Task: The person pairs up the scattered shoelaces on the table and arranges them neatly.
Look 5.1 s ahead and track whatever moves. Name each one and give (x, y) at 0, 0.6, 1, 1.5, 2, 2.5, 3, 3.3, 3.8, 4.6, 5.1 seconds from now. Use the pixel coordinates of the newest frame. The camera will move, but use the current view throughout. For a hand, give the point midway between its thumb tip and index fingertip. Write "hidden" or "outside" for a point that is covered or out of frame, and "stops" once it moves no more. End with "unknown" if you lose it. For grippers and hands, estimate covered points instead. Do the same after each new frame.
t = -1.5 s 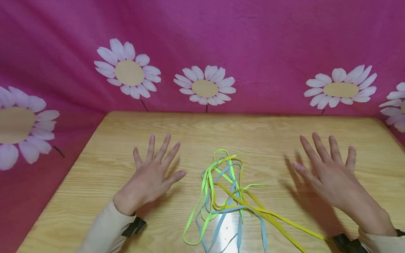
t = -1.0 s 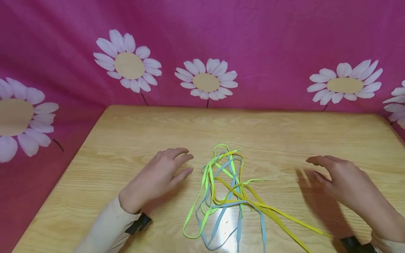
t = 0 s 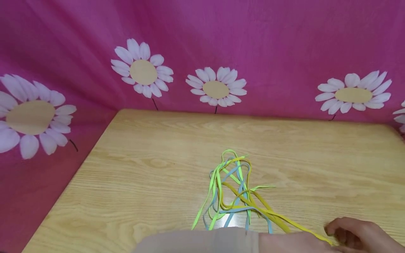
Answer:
yellow shoelace: (265, 212) (263, 212) (266, 213) (286, 197) (274, 183) (258, 152) (259, 142) (260, 144) (252, 148) (252, 151) (249, 143)
right hand: (325, 234) (324, 235) (327, 224) (332, 197) (345, 160) (359, 142) (370, 143) (372, 146) (362, 150) (359, 157) (352, 152)

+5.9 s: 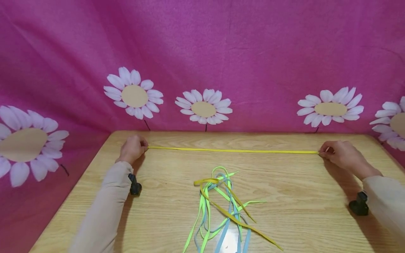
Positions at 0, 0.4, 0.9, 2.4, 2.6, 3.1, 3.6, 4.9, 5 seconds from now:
left hand: (152, 146) (153, 145) (154, 145) (146, 152) (146, 153) (149, 156) (155, 159) (238, 235) (248, 242)
right hand: (317, 153) (319, 152) (320, 152) (331, 159) (327, 161) (320, 166) (309, 174) (258, 200) (256, 202)

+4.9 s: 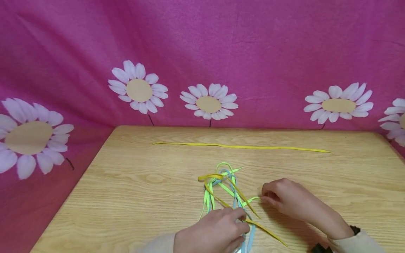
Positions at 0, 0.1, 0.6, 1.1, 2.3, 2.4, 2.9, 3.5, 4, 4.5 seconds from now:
yellow shoelace: (211, 179) (211, 179) (210, 179) (210, 178) (211, 178) (211, 178) (210, 178) (210, 177) (225, 186) (213, 179)
left hand: (243, 231) (253, 238) (268, 244) (266, 241) (264, 252) (264, 252) (252, 235) (231, 201) (220, 183) (204, 168)
right hand: (263, 197) (261, 199) (255, 206) (258, 204) (260, 205) (261, 203) (266, 191) (270, 188) (266, 195) (273, 193)

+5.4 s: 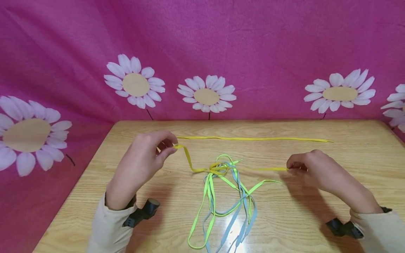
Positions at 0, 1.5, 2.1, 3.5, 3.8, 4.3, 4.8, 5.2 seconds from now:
yellow shoelace: (218, 169) (231, 165) (238, 168) (240, 145) (239, 143) stops
left hand: (180, 148) (148, 165) (143, 162) (152, 139) (154, 139) (155, 140) (154, 140) (151, 141)
right hand: (289, 169) (325, 169) (337, 170) (327, 145) (324, 145) stops

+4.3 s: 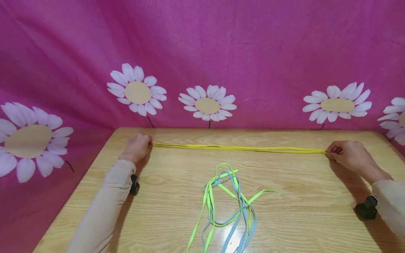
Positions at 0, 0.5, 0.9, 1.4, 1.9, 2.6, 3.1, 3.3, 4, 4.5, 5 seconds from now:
neon green shoelace: (213, 203) (213, 203) (213, 203) (213, 203) (213, 203) (213, 203) (213, 203) (212, 203) (207, 184) (209, 180) (235, 187)
neon green shoelace: (202, 209) (202, 209) (202, 209) (202, 209) (202, 209) (202, 209) (202, 208) (202, 208) (195, 205) (189, 197) (189, 199)
left hand: (155, 146) (154, 147) (151, 147) (155, 151) (181, 173) (207, 181) (208, 189) (209, 193) (199, 190) (199, 178) (229, 193)
right hand: (324, 153) (325, 153) (324, 151) (325, 153) (310, 163) (261, 181) (240, 182) (239, 184) (248, 190) (253, 178) (246, 189)

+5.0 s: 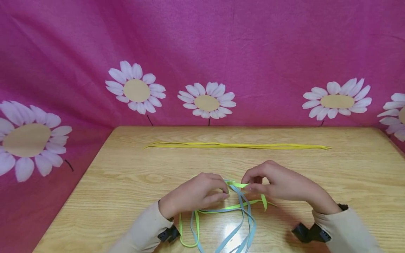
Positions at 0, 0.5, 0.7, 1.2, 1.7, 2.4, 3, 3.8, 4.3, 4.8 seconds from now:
neon green shoelace: (235, 185) (243, 188) (237, 187) (232, 158) (238, 155) (238, 157) (241, 153) (245, 172) (249, 190) (245, 177)
left hand: (229, 191) (245, 196) (234, 197) (193, 166) (179, 162) (173, 161) (164, 160) (145, 171) (141, 177) (142, 166)
right hand: (246, 186) (252, 185) (262, 176) (298, 149) (313, 142) (322, 147) (339, 140) (347, 165) (359, 190) (348, 181)

